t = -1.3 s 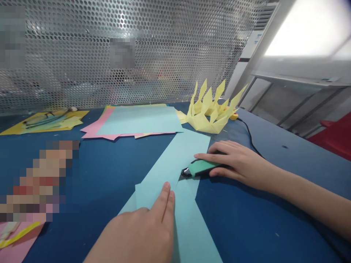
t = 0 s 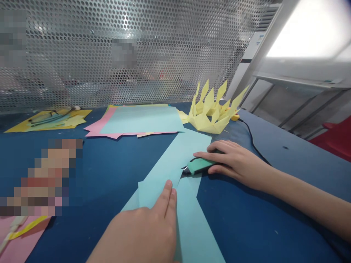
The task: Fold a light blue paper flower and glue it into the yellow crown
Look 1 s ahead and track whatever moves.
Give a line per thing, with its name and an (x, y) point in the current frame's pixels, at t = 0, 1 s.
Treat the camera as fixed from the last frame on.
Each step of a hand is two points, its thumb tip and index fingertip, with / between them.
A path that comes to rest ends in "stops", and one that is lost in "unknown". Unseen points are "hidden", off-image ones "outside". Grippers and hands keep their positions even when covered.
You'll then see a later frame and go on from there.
left hand: (166, 256)/(179, 195) outside/(171, 200)

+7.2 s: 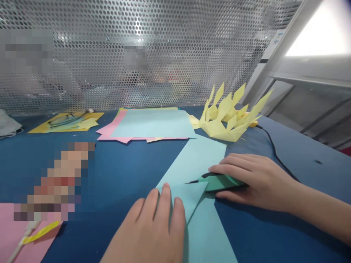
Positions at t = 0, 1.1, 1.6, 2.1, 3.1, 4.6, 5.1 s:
green and black utility knife: (220, 182) (243, 174) (242, 172) (240, 172) (238, 174) (247, 127) (248, 131)
long light blue paper strip: (202, 240) (194, 233) (194, 230) (191, 230) (194, 233) (197, 235) (197, 235)
right hand: (217, 189)/(210, 172) (232, 180)/(236, 163) (233, 178)/(232, 161) (233, 180)/(229, 161) (232, 182)/(227, 162) (246, 129)/(242, 137) (242, 134)/(240, 123)

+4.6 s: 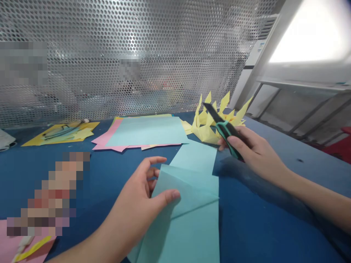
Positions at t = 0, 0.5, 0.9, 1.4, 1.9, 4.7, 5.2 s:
green and black utility knife: (228, 134) (230, 137) (225, 142) (218, 142) (218, 143) (238, 150) (238, 150)
small light blue paper square: (184, 194) (185, 188) (182, 191) (189, 207) (188, 212) (181, 196) (181, 197)
left hand: (181, 186)/(169, 165) (176, 178)/(162, 189) (176, 195)/(176, 189) (174, 235)/(188, 251) (179, 238)/(187, 209) unknown
right hand: (226, 136)/(225, 142) (225, 140)/(223, 130) (222, 149)/(220, 123) (216, 146)/(210, 137) (217, 148)/(209, 130) (202, 189)/(186, 161) (203, 188)/(186, 161)

